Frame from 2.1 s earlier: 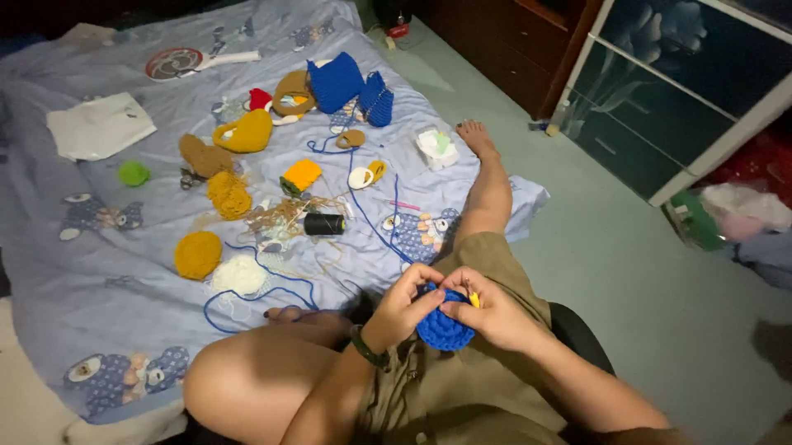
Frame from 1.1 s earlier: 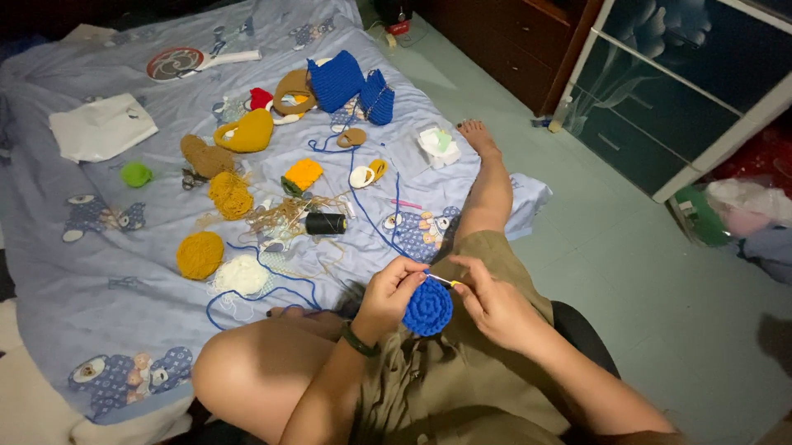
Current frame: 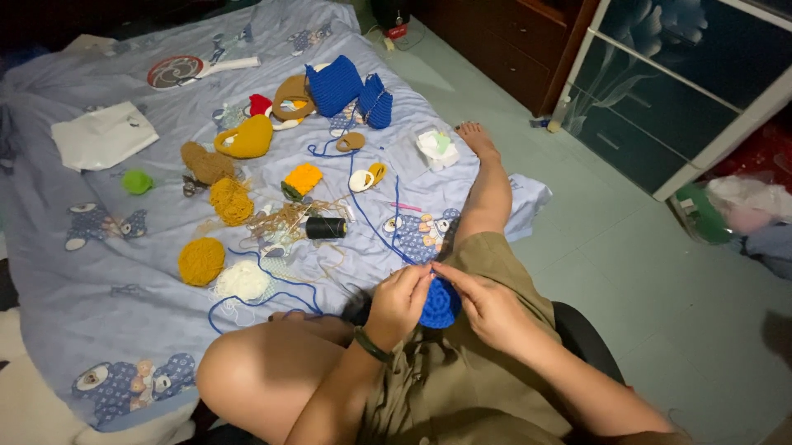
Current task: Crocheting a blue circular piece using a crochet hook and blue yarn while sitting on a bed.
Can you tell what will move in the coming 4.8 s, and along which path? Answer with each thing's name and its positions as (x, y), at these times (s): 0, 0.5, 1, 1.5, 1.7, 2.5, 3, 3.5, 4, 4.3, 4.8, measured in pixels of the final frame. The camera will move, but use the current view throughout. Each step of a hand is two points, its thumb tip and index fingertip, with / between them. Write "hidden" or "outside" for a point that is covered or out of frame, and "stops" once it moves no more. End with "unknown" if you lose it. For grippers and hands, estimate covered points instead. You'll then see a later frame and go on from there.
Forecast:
blue circular crochet piece: (438, 304) (444, 283) (430, 306) (432, 303) (441, 271) (416, 325) (433, 311) (438, 279) (440, 287) (430, 296) (430, 270)
yellow-handled crochet hook: (447, 279) (463, 272) (447, 282) (453, 281) (457, 276) (480, 286) (461, 277) (466, 270) (468, 267) (471, 277) (449, 268)
left hand: (429, 277)/(431, 271) (426, 285)/(424, 287) (438, 286)/(436, 253) (448, 288)/(448, 253) (444, 275)/(446, 246) (435, 301)/(444, 291) (451, 292)/(458, 283) (445, 285)/(445, 262) (451, 280)/(452, 262) (435, 273)/(439, 276) (440, 277)/(422, 276)
right hand: (465, 294)/(436, 264) (468, 269)/(441, 247) (454, 286)/(432, 268) (463, 285)/(439, 272) (463, 276)/(449, 260) (486, 280)/(479, 284) (468, 278)/(453, 260) (474, 272)/(464, 268) (474, 264)/(461, 246) (479, 278)/(460, 267) (461, 281)/(450, 273)

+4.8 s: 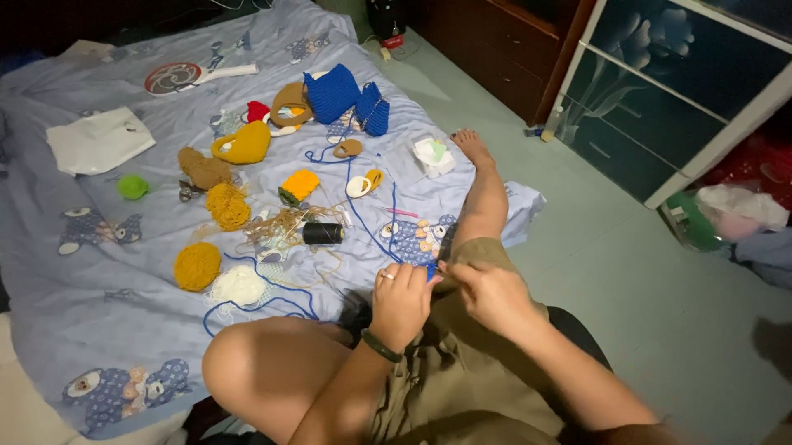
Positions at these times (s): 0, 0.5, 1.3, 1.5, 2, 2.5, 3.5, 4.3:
blue circular crochet piece: (429, 273) (427, 290) (441, 292) (440, 296) (439, 301) (438, 302) (437, 287) (431, 325)
yellow-handled crochet hook: (448, 272) (461, 268) (466, 266) (462, 275) (462, 279) (457, 274) (461, 268) (487, 299)
left hand: (439, 280)/(422, 279) (437, 281)/(427, 265) (446, 286)/(449, 278) (441, 291)/(445, 276) (449, 295)/(452, 252) (448, 300)/(449, 262) (442, 268)/(440, 247) (451, 319)/(459, 302)
right hand: (460, 285)/(449, 276) (469, 279)/(451, 271) (471, 269)/(452, 254) (466, 276)/(440, 264) (469, 279)/(448, 268) (475, 280)/(450, 263) (462, 271)/(461, 262) (495, 297)/(503, 304)

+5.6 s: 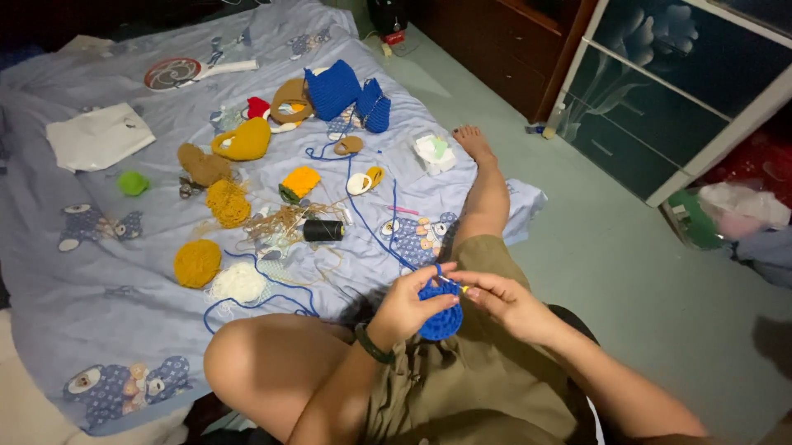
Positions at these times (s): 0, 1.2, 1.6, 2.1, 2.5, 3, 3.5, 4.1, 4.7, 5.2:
blue circular crochet piece: (439, 313) (416, 328) (427, 325) (433, 312) (436, 309) (426, 303) (432, 301) (426, 291) (423, 297) (429, 267)
yellow-handled crochet hook: (464, 289) (486, 292) (466, 298) (464, 285) (466, 282) (461, 281) (463, 277) (448, 276) (456, 279) (448, 266)
left hand: (455, 303)/(452, 264) (447, 329)/(457, 300) (457, 324)/(449, 315) (456, 313)/(450, 294) (449, 299)/(446, 275) (437, 292)/(436, 270) (440, 281)/(440, 264) (421, 271)/(424, 261) (423, 269)/(428, 260) (439, 270)/(429, 257)
right hand: (468, 290)/(444, 275) (488, 291)/(498, 300) (475, 297)/(452, 289) (471, 286)/(454, 276) (471, 282)/(457, 273) (469, 285)/(454, 277) (467, 281)/(454, 266) (473, 297)/(451, 282) (471, 286)/(452, 278) (449, 273)/(438, 267)

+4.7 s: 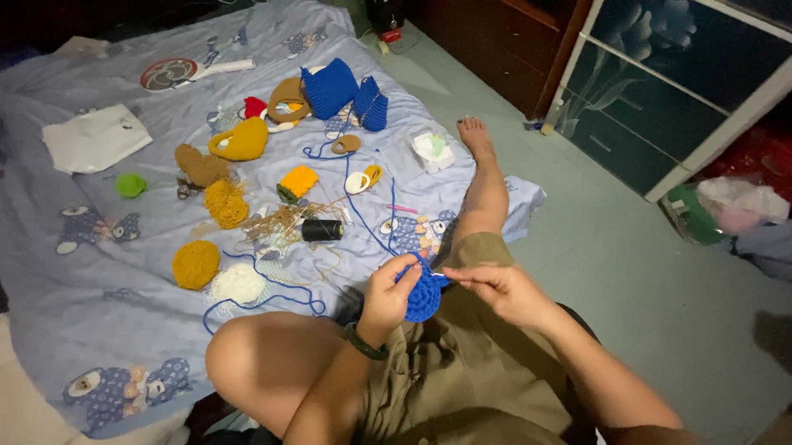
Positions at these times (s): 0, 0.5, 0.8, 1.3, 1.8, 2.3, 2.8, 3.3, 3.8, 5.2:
blue circular crochet piece: (422, 295) (427, 264) (432, 283) (432, 295) (433, 296) (429, 296) (428, 300) (422, 326) (424, 320) (417, 328)
yellow-handled crochet hook: (454, 277) (446, 263) (452, 264) (470, 285) (463, 266) (460, 280) (459, 272) (481, 291) (452, 293) (467, 287)
left hand: (421, 267)/(427, 258) (437, 268)/(427, 255) (437, 273)/(429, 246) (440, 292)/(446, 270) (452, 292)/(448, 282) (442, 297)/(449, 256) (446, 285)/(445, 264) (441, 316)/(442, 308) (441, 306)/(437, 302) (436, 308)/(435, 276)
right hand: (470, 284)/(451, 275) (447, 270)/(436, 265) (457, 273)/(445, 267) (491, 286)/(462, 282) (468, 270)/(448, 253) (465, 281)/(449, 267) (463, 274)/(458, 262) (484, 297)/(489, 301) (457, 289)/(440, 281) (472, 291)/(470, 295)

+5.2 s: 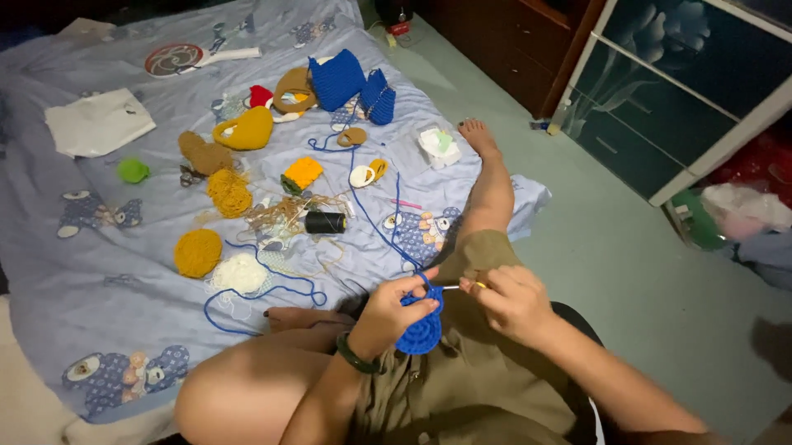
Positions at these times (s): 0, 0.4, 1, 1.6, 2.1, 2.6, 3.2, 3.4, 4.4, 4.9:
blue circular crochet piece: (420, 324) (427, 344) (427, 320) (428, 313) (425, 310) (440, 290) (433, 314) (435, 308) (430, 297) (425, 322)
yellow-handled crochet hook: (471, 286) (480, 308) (455, 291) (458, 287) (453, 294) (453, 272) (466, 303) (465, 288) (450, 279) (474, 295)
left hand: (439, 305)/(439, 273) (452, 341)/(447, 327) (444, 316)/(435, 280) (431, 295)/(435, 282) (423, 292)/(424, 275) (448, 283)/(435, 259) (437, 309)/(444, 297) (445, 307)/(443, 297) (440, 286)/(430, 267) (438, 315)/(439, 305)
right hand: (476, 289)/(474, 293) (486, 299)/(474, 301) (461, 294)/(445, 287) (461, 291)/(450, 279) (474, 304)/(451, 296) (454, 281)/(450, 279) (490, 304)/(455, 299) (468, 288)/(448, 276) (453, 281)/(447, 259) (485, 297)/(490, 305)

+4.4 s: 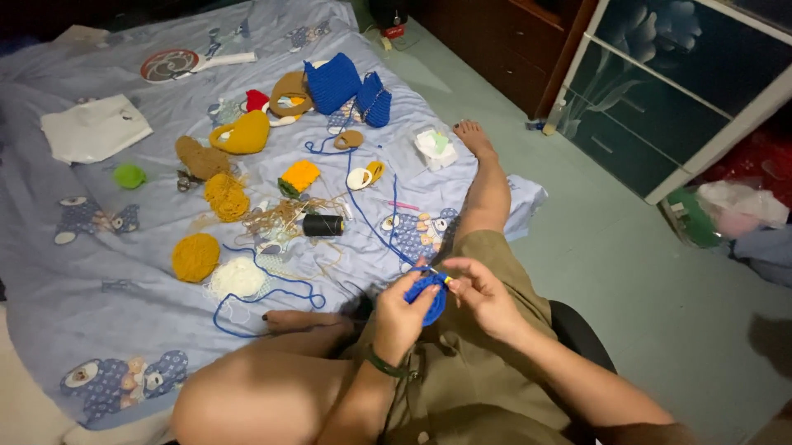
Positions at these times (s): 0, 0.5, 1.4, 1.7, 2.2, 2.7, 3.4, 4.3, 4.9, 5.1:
blue circular crochet piece: (428, 299) (424, 324) (425, 325) (433, 322) (428, 315) (438, 310) (429, 348) (427, 310) (425, 285) (424, 292)
yellow-handled crochet hook: (448, 281) (472, 296) (476, 295) (473, 301) (457, 298) (451, 288) (483, 311) (472, 282) (462, 274) (458, 278)
left hand: (438, 288)/(428, 269) (436, 317)/(438, 306) (435, 315)/(436, 305) (442, 314)/(441, 300) (440, 305)/(426, 261) (443, 291)/(438, 287) (447, 341)/(461, 297) (456, 285)/(461, 268) (429, 266)/(428, 253) (431, 270)/(431, 261)
right hand: (451, 282)/(445, 261) (482, 298)/(488, 306) (488, 296)/(494, 303) (482, 301)/(464, 292) (463, 299)/(445, 290) (457, 289)/(451, 276) (489, 307)/(493, 312) (473, 276)/(461, 256) (467, 275)/(455, 262) (462, 282)/(452, 270)

